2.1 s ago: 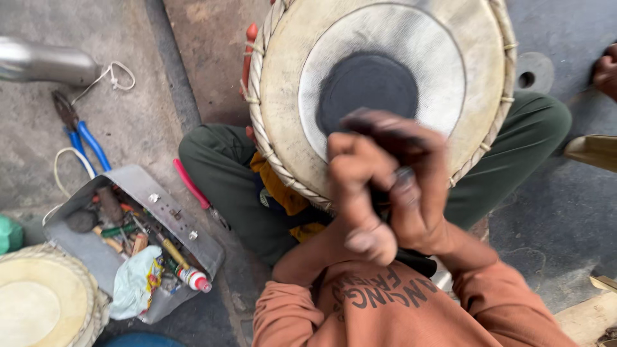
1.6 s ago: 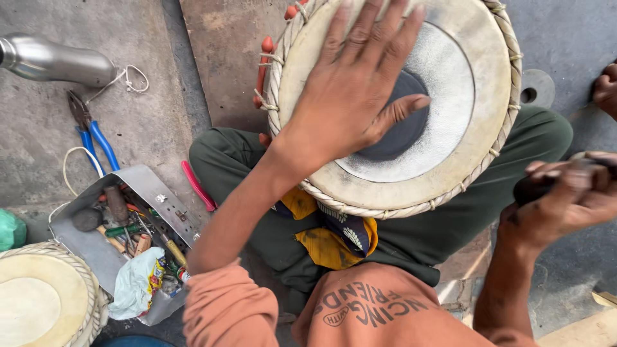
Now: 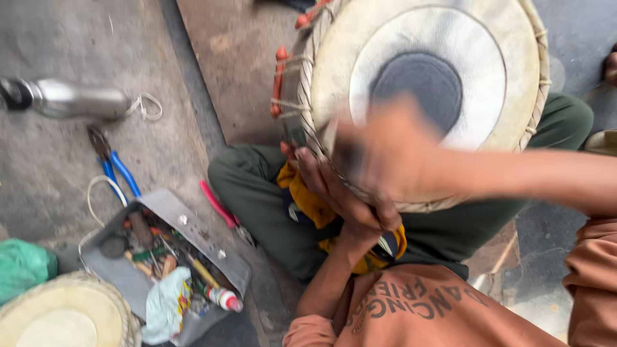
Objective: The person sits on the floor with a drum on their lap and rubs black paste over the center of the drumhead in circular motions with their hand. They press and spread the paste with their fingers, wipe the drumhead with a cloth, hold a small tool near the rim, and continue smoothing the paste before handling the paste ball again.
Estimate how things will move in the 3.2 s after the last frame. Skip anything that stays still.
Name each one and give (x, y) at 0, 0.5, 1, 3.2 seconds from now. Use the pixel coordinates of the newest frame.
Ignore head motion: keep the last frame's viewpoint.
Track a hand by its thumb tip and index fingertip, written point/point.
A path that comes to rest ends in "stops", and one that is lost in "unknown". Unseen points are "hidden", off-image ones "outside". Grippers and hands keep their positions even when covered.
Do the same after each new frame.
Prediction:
rope-laced drum with black center and orange pegs: (416, 89) (415, 91) (434, 75) (399, 104)
black polishing stone: (349, 154) hidden hidden (554, 109)
left hand: (374, 193)/(317, 161) (398, 183)/(328, 158) (420, 176)/(343, 151) (368, 211)/(317, 170)

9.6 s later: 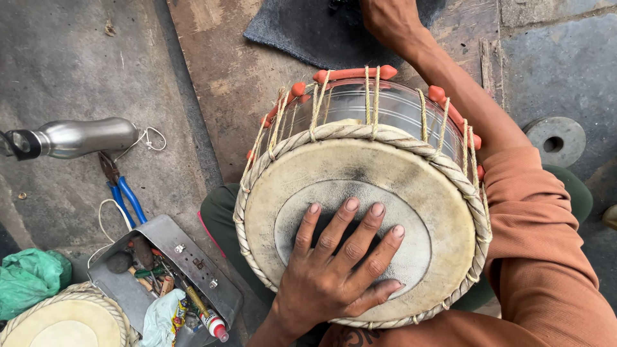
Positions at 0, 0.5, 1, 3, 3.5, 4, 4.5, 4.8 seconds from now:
rope-laced drum with black center and orange pegs: (362, 212) (364, 213) (362, 210) (396, 190) (390, 215) stops
left hand: (401, 281)/(397, 230) (402, 282)/(397, 231) (400, 278)/(398, 228) (353, 224)/(356, 176) (308, 185)/(283, 121) (306, 182)/(284, 121) stops

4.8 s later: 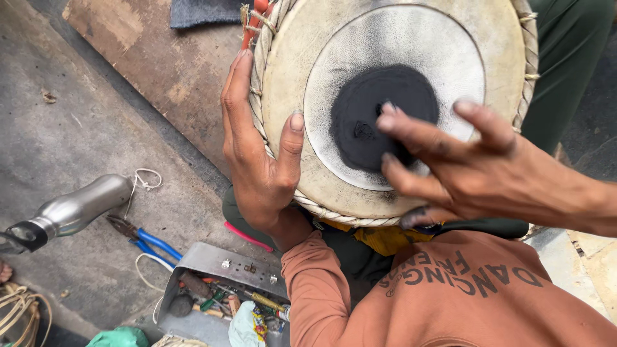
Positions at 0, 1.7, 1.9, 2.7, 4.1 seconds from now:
left hand: (296, 115)/(244, 65) (333, 161)/(262, 108) (334, 160)/(262, 105) (324, 127)/(256, 76) (332, 124)/(278, 85)

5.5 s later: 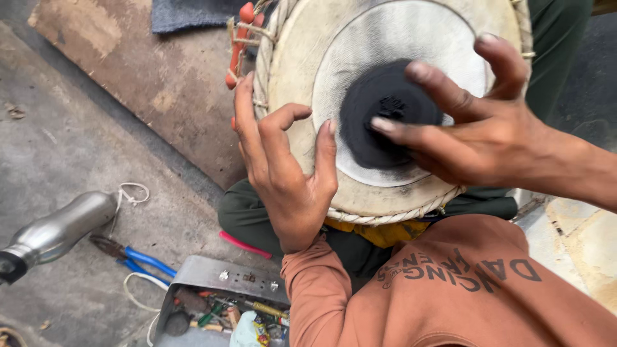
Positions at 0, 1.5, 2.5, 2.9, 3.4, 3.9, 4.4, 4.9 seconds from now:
rope-laced drum with black center and orange pegs: (395, 92) (391, 91) (397, 98) (396, 96) (394, 91) (391, 93) (386, 90) (380, 86)
left hand: (329, 123)/(303, 117) (325, 126)/(309, 130) (324, 124)/(306, 130) (325, 127)/(305, 135) (324, 125)/(304, 137) (319, 123)/(300, 138) (275, 131)/(250, 135) (316, 133)/(260, 100)
right hand: (426, 141)/(398, 123) (428, 138)/(394, 122) (439, 150)/(397, 138) (428, 118)/(407, 96) (411, 146)/(382, 131) (410, 160)/(383, 152) (455, 124)/(470, 80) (440, 150)/(411, 136)

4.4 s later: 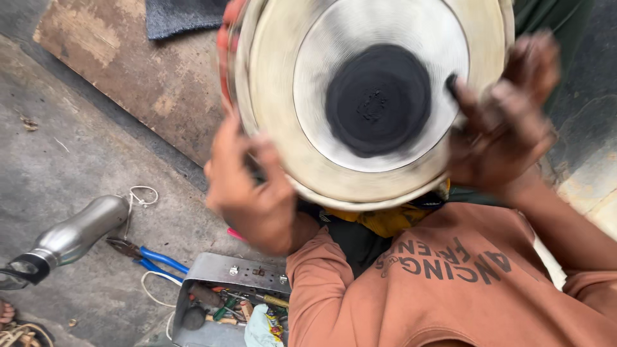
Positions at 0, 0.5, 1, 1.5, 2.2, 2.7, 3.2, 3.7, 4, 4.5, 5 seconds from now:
left hand: (268, 129)/(245, 134) (308, 129)/(250, 101) (302, 127)/(273, 125) (309, 126)/(288, 130) (316, 129)/(293, 133) (316, 127)/(296, 141) (313, 132)/(293, 146) (314, 132)/(285, 147) (311, 133)/(291, 157) (314, 136)/(298, 158) (315, 134)/(300, 153)
right hand: (447, 111)/(457, 66) (433, 138)/(403, 126) (431, 99)/(407, 79) (429, 112)/(402, 95) (433, 127)/(410, 107) (423, 126)/(404, 106) (410, 145)/(396, 128) (422, 138)/(410, 115) (426, 112)/(407, 90) (415, 132)/(393, 113) (405, 149)/(395, 137)

